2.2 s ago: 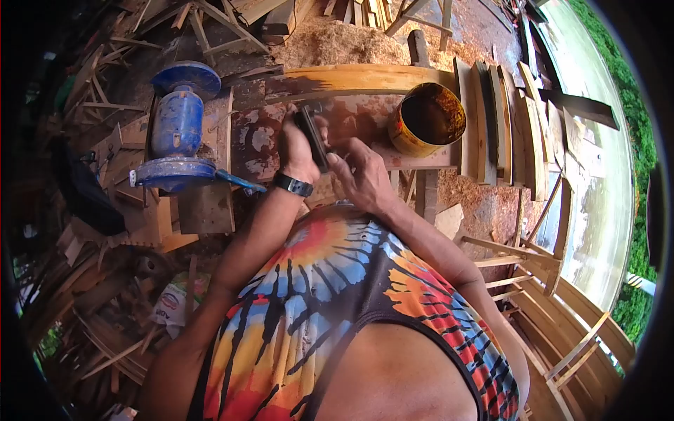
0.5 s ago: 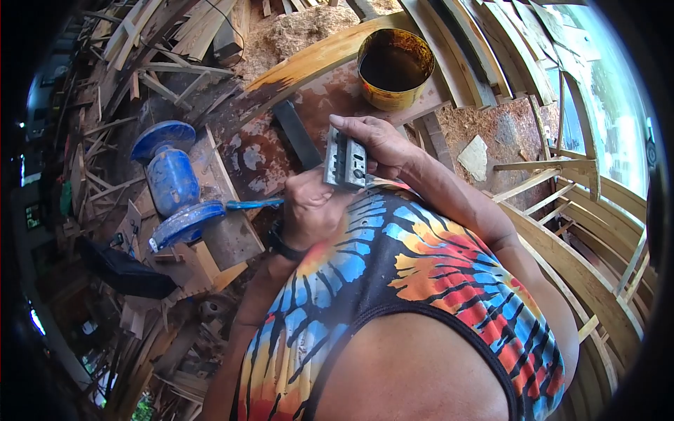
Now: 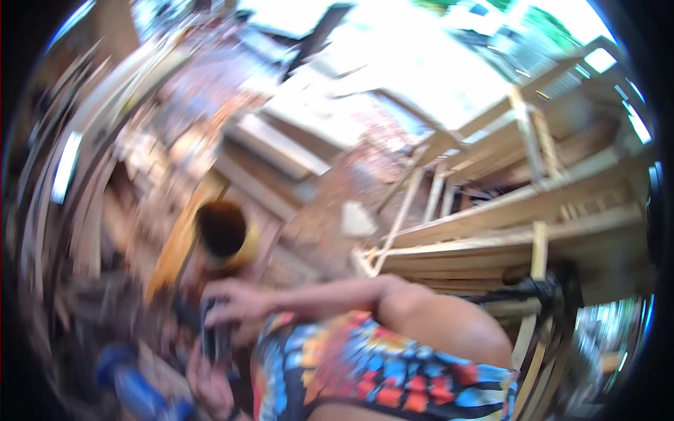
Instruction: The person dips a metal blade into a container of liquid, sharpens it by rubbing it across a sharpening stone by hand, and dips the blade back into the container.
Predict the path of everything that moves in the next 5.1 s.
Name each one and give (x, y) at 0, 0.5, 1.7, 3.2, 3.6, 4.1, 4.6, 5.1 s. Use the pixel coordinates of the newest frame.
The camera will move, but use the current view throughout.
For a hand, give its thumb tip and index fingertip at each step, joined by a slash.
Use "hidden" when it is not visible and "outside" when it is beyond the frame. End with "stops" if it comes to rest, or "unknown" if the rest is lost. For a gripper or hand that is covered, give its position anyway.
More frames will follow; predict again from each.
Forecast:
metal planer blade in holder: (215, 330) (214, 327) (226, 328) (224, 336) stops
left hand: (204, 361)/(200, 335) (200, 349)/(200, 336) (215, 342)/(218, 332) (223, 345)/(218, 340) stops
right hand: (211, 324)/(209, 309) (224, 325)/(215, 321) (233, 326)/(222, 327) (234, 335)/(224, 333) (235, 333)/(228, 331) (239, 329)/(235, 324) stops

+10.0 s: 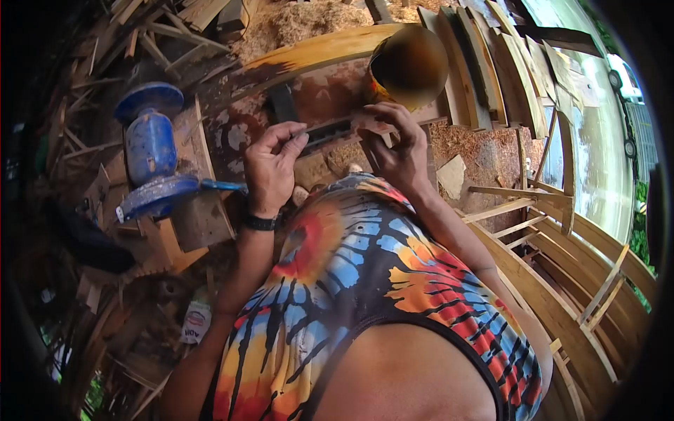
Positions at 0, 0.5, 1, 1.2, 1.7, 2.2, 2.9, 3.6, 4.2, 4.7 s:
metal planer blade in holder: (327, 132) (324, 133) (328, 136) (331, 132) (385, 105) (406, 54) (410, 68) (434, 58) (429, 59) (422, 57)
left hand: (301, 137)/(301, 126) (296, 139)/(295, 126) (298, 137)/(300, 128) (301, 135)/(304, 124) (342, 98)/(349, 84) (335, 112)/(337, 100) (322, 139)/(323, 136) (336, 127)/(336, 121) (420, 34)/(415, 35) (411, 36)/(405, 38)
right hand: (365, 132)/(369, 110) (353, 139)/(351, 125) (353, 142)/(354, 132) (360, 135)/(365, 111) (384, 126)/(375, 101) (405, 73)/(410, 69) (418, 74)/(408, 72) (439, 62)/(430, 54) (431, 62)/(425, 47) (427, 72)/(421, 53)

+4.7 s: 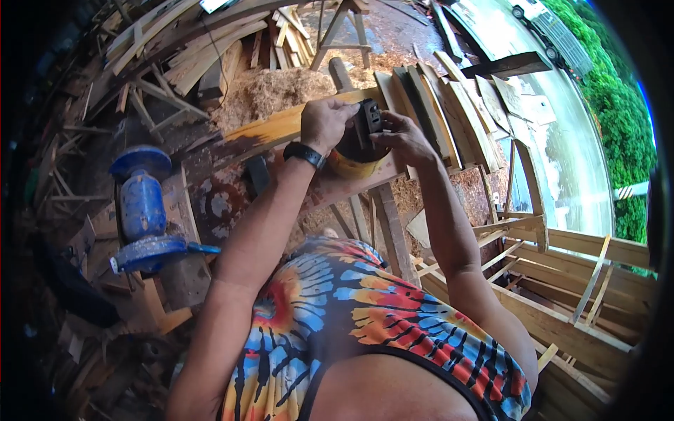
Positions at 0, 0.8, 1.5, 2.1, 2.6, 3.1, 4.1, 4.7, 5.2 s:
metal planer blade in holder: (368, 124) (312, 131) (262, 200) (251, 183) (243, 176) (247, 179) (249, 186) (248, 181) (258, 194)
left hand: (357, 107)/(353, 110) (241, 152)/(244, 151) (259, 209)/(247, 193) (247, 189)/(234, 178) (246, 181)/(227, 170) (252, 184)/(227, 172) (255, 192)/(229, 183) (256, 184)/(229, 177) (268, 197)/(240, 191)
right hand: (373, 136)/(368, 120) (320, 145)/(322, 131) (278, 208)/(273, 188) (262, 189)/(264, 173) (253, 185)/(257, 171) (257, 191)/(260, 175) (257, 196)/(260, 179) (257, 191)/(261, 173) (268, 200)/(268, 181)

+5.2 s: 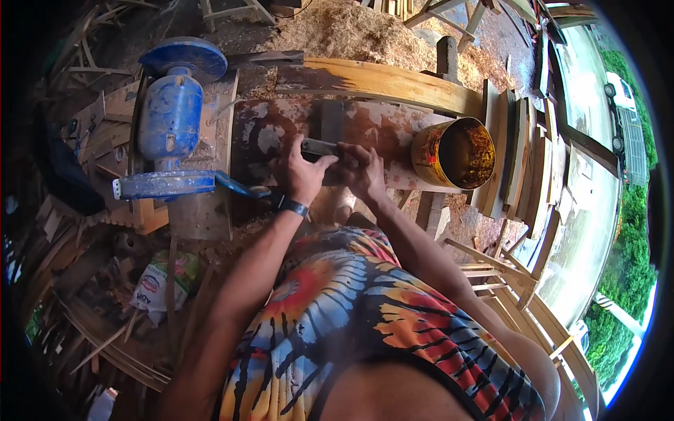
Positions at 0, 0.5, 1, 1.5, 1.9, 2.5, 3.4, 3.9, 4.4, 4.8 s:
metal planer blade in holder: (323, 149) (324, 126) (321, 108) (313, 115) (313, 135) (320, 150) (320, 137) (326, 156) (329, 165) (326, 167)
dark rectangular sharpening stone: (332, 133) (332, 133) (332, 133) (334, 156) (331, 167) stops
left hand: (336, 159)/(303, 136) (331, 134)/(299, 115) (326, 113)/(295, 91) (337, 165)/(317, 157) (340, 190)/(318, 180) (312, 160)/(297, 139) (318, 148)/(300, 140) (326, 162)/(305, 154) (328, 167)/(308, 155) (327, 171)/(309, 155)
right hand: (332, 161)/(341, 140) (329, 140)/(338, 122) (327, 122)/(334, 104) (325, 127)/(333, 111) (325, 151)/(333, 131) (328, 165)/(333, 144) (331, 148)/(331, 128) (336, 162)/(341, 142) (339, 170)/(341, 149) (331, 174)/(341, 153)

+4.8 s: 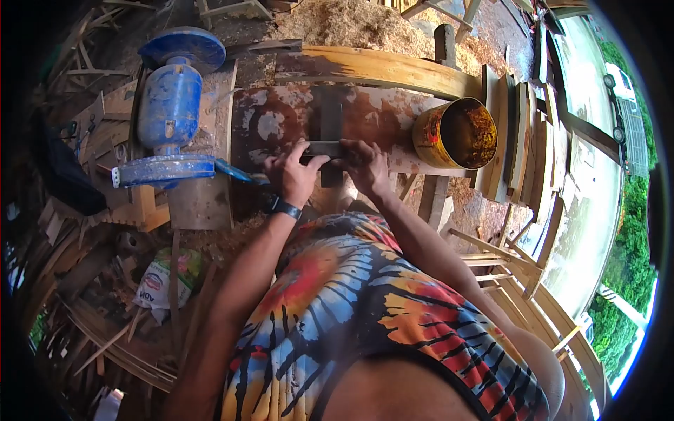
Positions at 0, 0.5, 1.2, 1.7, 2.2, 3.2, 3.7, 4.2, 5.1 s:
metal planer blade in holder: (327, 151) (328, 138) (335, 150) (342, 145) (352, 117) (347, 150) (336, 148) (322, 121) (310, 118)
left hand: (329, 155)/(310, 139) (316, 144)/(307, 128) (323, 159)/(314, 142) (329, 157)/(322, 140) (336, 124)/(333, 112) (328, 153)/(327, 137) (327, 153)/(314, 137) (317, 131)/(303, 114) (313, 126)/(295, 110)
right hand: (333, 158)/(342, 137) (335, 151)/(347, 129) (343, 161)/(355, 141) (342, 161)/(358, 138) (352, 129)/(367, 113) (356, 163)/(366, 142) (341, 162)/(353, 143) (328, 136)/(340, 119) (319, 135)/(330, 120)

